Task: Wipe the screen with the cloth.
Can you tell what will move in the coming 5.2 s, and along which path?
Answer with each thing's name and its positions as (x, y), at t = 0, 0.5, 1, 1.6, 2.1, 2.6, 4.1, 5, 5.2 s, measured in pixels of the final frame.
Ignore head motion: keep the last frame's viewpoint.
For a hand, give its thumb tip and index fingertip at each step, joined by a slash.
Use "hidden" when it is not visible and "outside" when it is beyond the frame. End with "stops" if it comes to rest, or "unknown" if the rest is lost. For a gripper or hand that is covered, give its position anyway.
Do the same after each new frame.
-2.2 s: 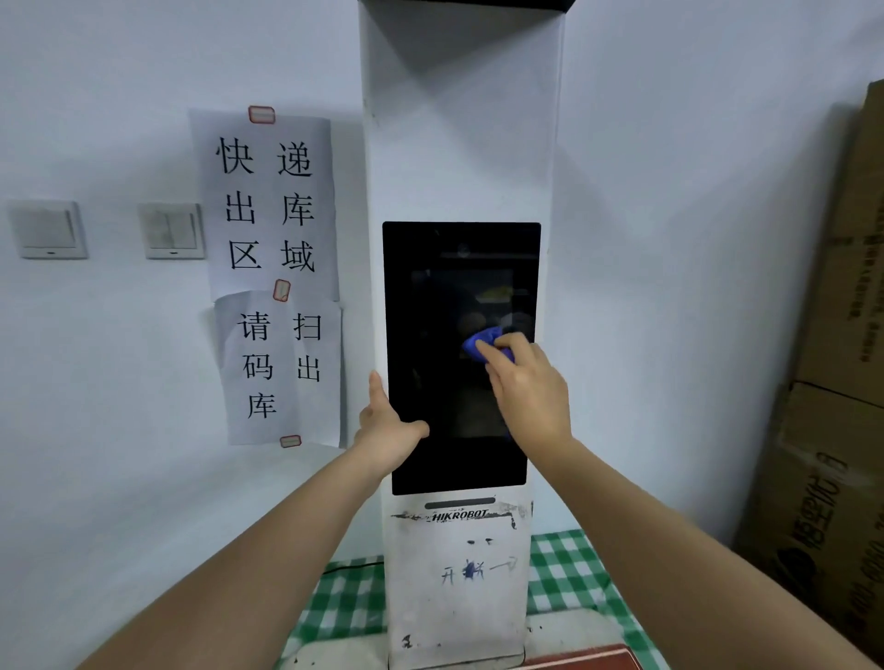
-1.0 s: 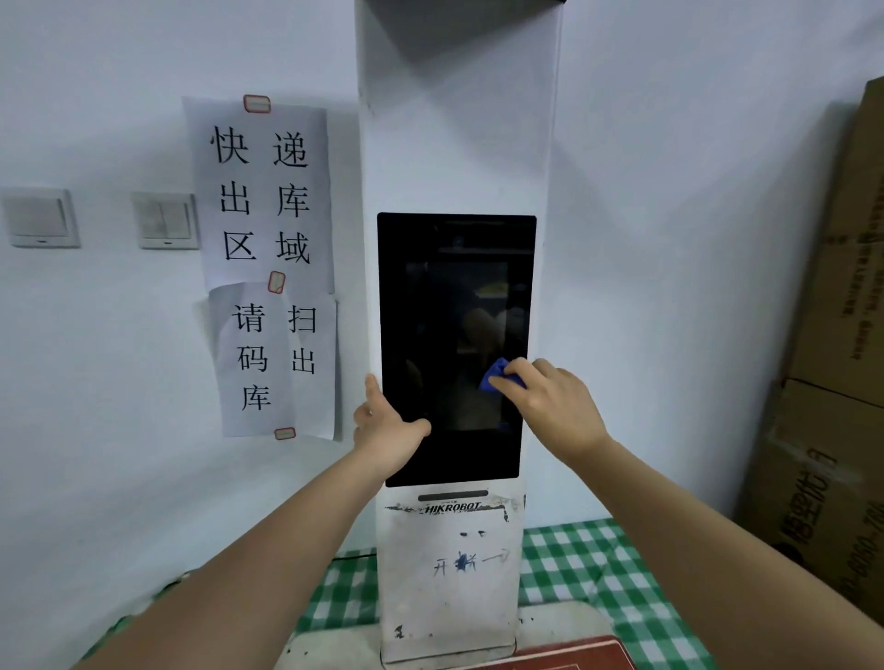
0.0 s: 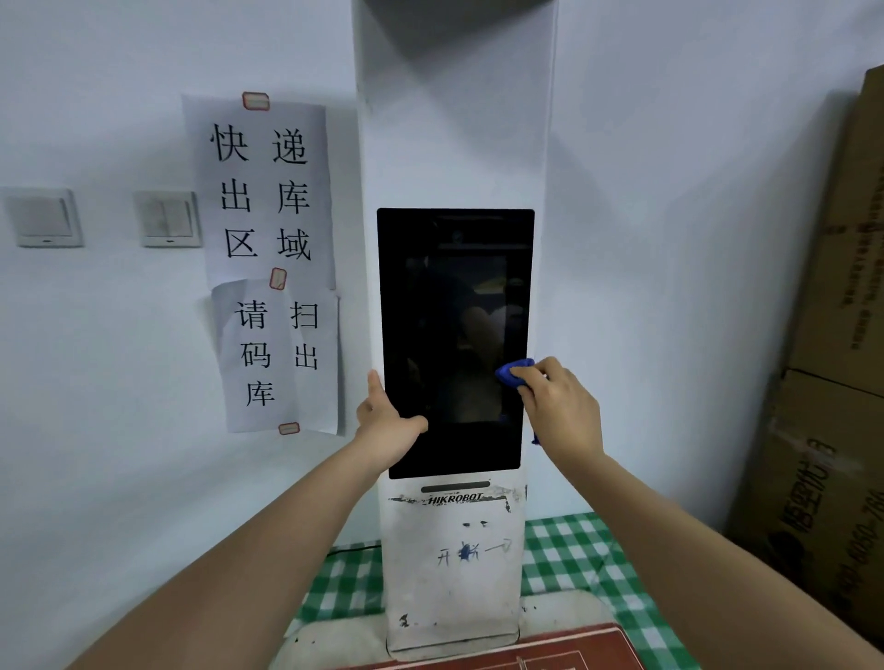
blue cloth: (514, 373) (491, 374) (428, 376) (397, 380) (395, 386) (390, 399) (434, 385) (457, 415) (468, 358)
left hand: (423, 421)/(373, 369) (411, 439)/(375, 368) (407, 449)/(371, 368) (403, 451)/(372, 375) (411, 471)/(387, 412) (406, 479)/(378, 414) (420, 466)/(370, 410) stops
right hand: (532, 395)/(520, 378) (499, 386)/(493, 367) (440, 400)/(431, 378) (416, 413)/(399, 380) (422, 424)/(399, 389) (425, 437)/(396, 402) (456, 415)/(438, 384) (482, 440)/(461, 417) (489, 391)/(475, 355)

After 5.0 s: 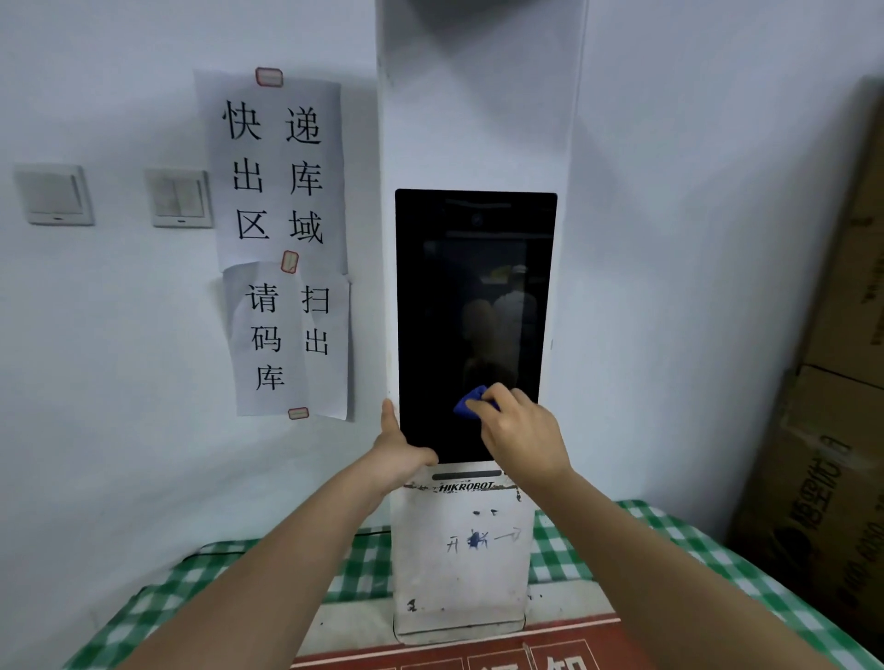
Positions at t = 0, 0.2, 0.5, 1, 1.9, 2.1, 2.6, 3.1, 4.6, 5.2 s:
blue cloth: (472, 402) (486, 344) (486, 398) (504, 394) (525, 372) (522, 387) (526, 394) (525, 400) (496, 395) (457, 421)
right hand: (497, 427)/(477, 404) (506, 378)/(492, 342) (507, 420)/(489, 397) (526, 420)/(508, 393) (544, 410)/(534, 372) (546, 415)/(532, 384) (545, 430)/(535, 395) (547, 442)/(534, 401) (507, 432)/(496, 394) (483, 474)/(459, 420)

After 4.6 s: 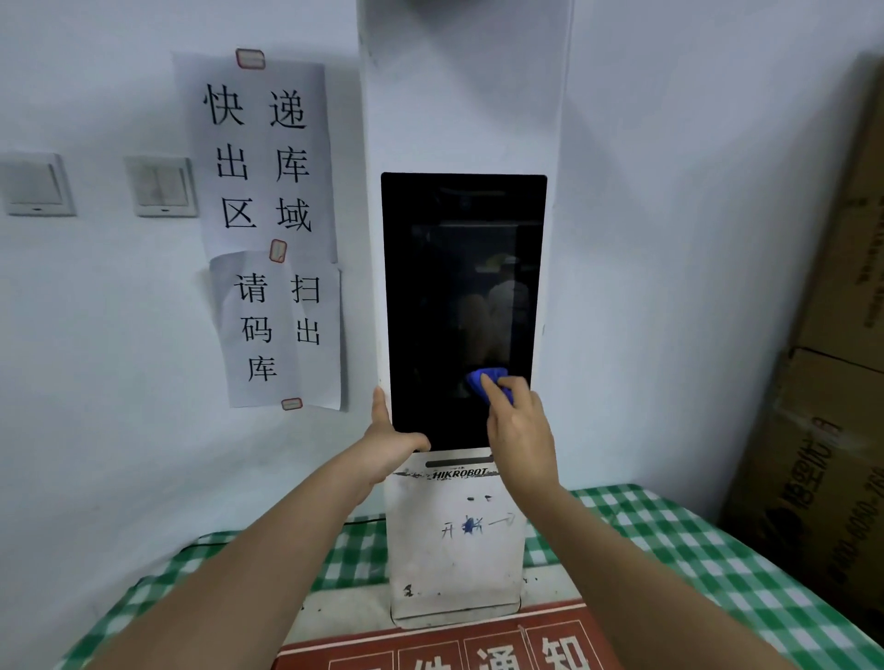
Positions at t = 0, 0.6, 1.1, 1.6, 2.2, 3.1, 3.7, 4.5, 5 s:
blue cloth: (488, 383) (448, 409) (446, 382) (415, 410) (406, 393) (391, 408) (409, 386) (426, 405) (442, 393)
left hand: (425, 443)/(377, 386) (414, 455)/(378, 385) (416, 453)/(381, 384) (414, 452)/(380, 385) (414, 452)/(380, 384) (407, 464)/(404, 434) (405, 464)/(409, 454) (420, 464)/(406, 444) (428, 462)/(426, 438)
right hand: (499, 419)/(487, 381) (475, 461)/(450, 408) (457, 432)/(442, 388) (453, 464)/(419, 417) (445, 436)/(412, 394) (435, 457)/(398, 410) (454, 441)/(418, 392) (469, 446)/(431, 407) (486, 436)/(447, 395)

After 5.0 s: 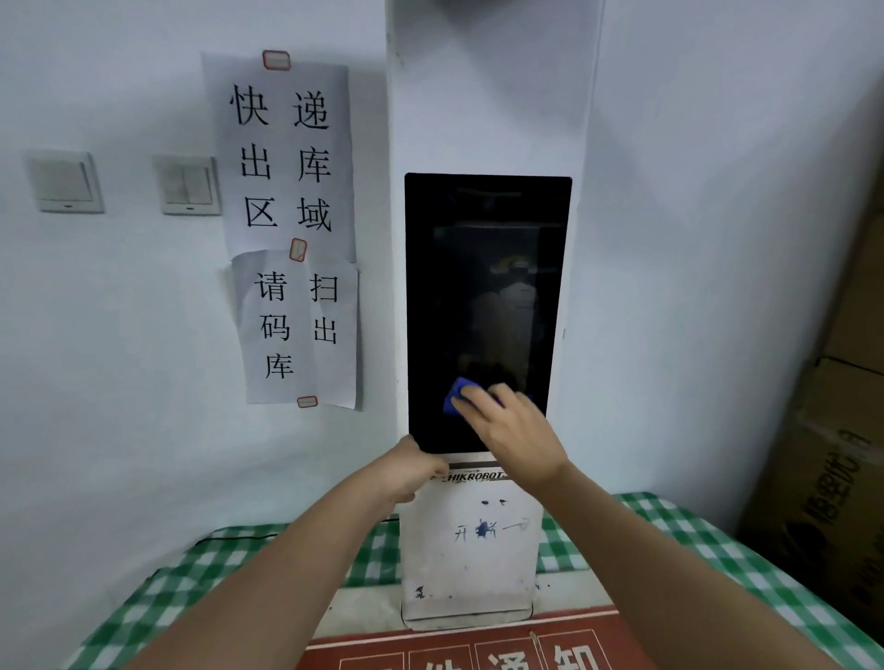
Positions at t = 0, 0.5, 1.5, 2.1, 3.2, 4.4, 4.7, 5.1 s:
blue cloth: (460, 395) (478, 394) (520, 388) (536, 410) (521, 433) (513, 429) (498, 411) (492, 397)
left hand: (446, 464)/(443, 439) (454, 461)/(438, 436) (456, 440)/(393, 404) (452, 442)/(394, 402) (450, 447)/(394, 404) stops
right hand: (504, 440)/(465, 398) (523, 443)/(483, 397) (567, 427)/(528, 389) (588, 458)/(543, 416) (563, 483)/(525, 436) (551, 467)/(515, 428) (538, 458)/(500, 414) (533, 435)/(496, 398)

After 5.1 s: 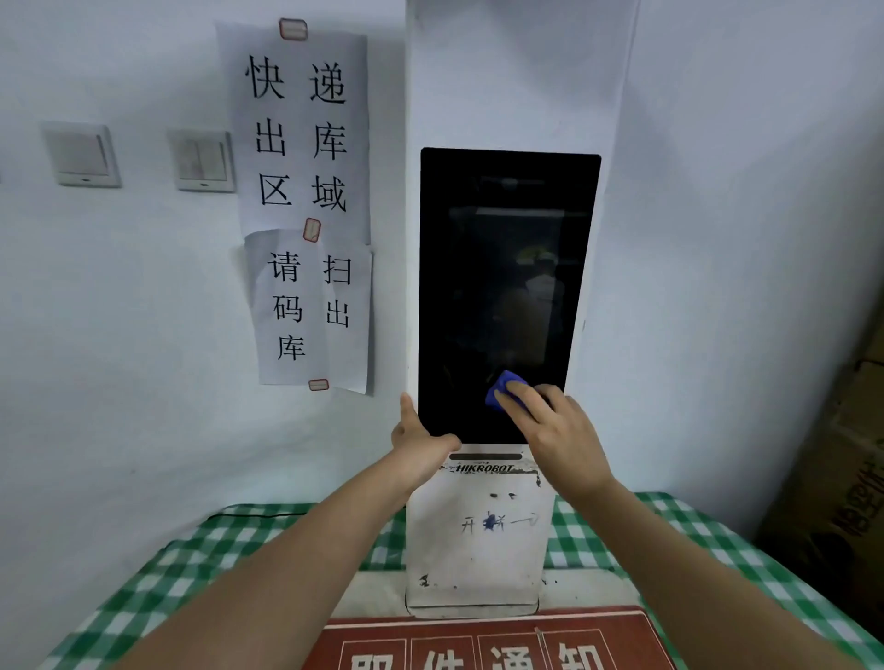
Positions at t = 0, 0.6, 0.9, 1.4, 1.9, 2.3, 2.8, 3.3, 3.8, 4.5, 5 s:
blue cloth: (504, 388) (491, 391) (482, 403) (469, 395) (459, 391) (443, 431) (436, 432) (428, 435) (433, 439) (485, 381) (516, 387)
left hand: (455, 441)/(402, 391) (445, 453)/(404, 391) (446, 450)/(405, 390) (445, 453)/(405, 391) (442, 455)/(404, 390) (439, 456)/(403, 389) (438, 457)/(399, 398) (434, 461)/(388, 424) (426, 458)/(380, 419) (441, 445)/(389, 401) (451, 455)/(403, 409)
right hand: (546, 430)/(509, 389) (531, 437)/(492, 394) (525, 441)/(482, 401) (512, 430)/(470, 396) (500, 432)/(458, 391) (480, 468)/(440, 435) (471, 476)/(435, 443) (462, 479)/(428, 453) (470, 481)/(435, 455) (532, 427)/(488, 385) (563, 435)/(520, 391)

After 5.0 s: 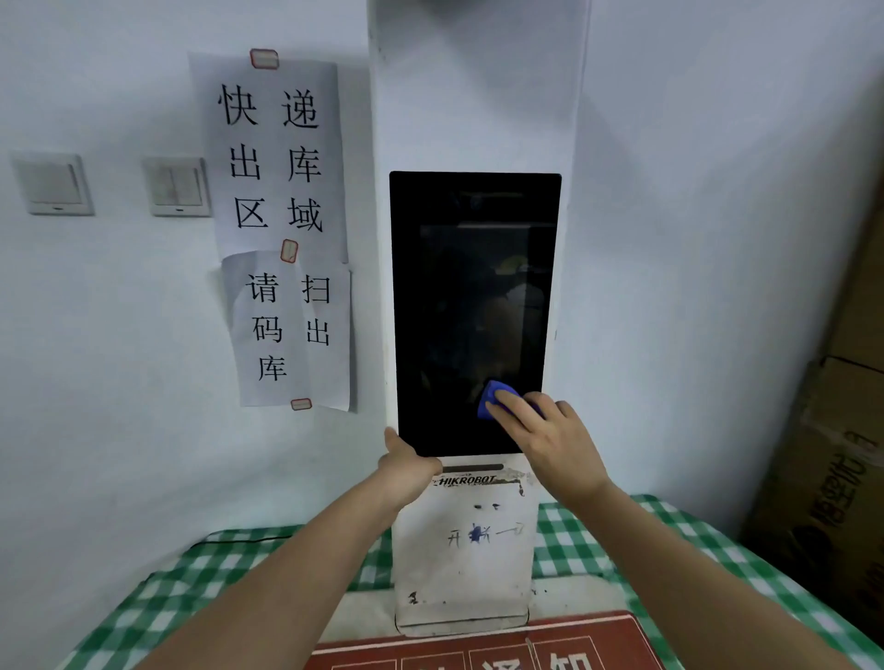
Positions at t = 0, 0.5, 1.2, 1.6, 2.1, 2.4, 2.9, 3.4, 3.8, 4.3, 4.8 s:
blue cloth: (495, 398) (525, 384) (414, 371) (424, 350) (520, 334) (440, 327) (445, 302) (515, 274) (384, 276) (531, 221) (506, 180)
left hand: (432, 468)/(385, 425) (435, 467)/(384, 425) (427, 469)/(409, 436) (430, 467)/(396, 430) (436, 462)/(399, 425) (421, 459)/(382, 425) (416, 441)/(362, 397) (427, 390)/(381, 323) (414, 369)/(369, 313) (423, 352)/(372, 302) (419, 347)/(367, 300)
right hand: (542, 443)/(499, 401) (570, 418)/(533, 387) (448, 428)/(417, 374) (467, 385)/(432, 345) (512, 353)/(527, 324) (431, 354)/(439, 320) (461, 337)/(449, 297) (506, 291)/(524, 261) (416, 320)/(377, 277) (535, 240)/(544, 207) (502, 203)/(517, 168)

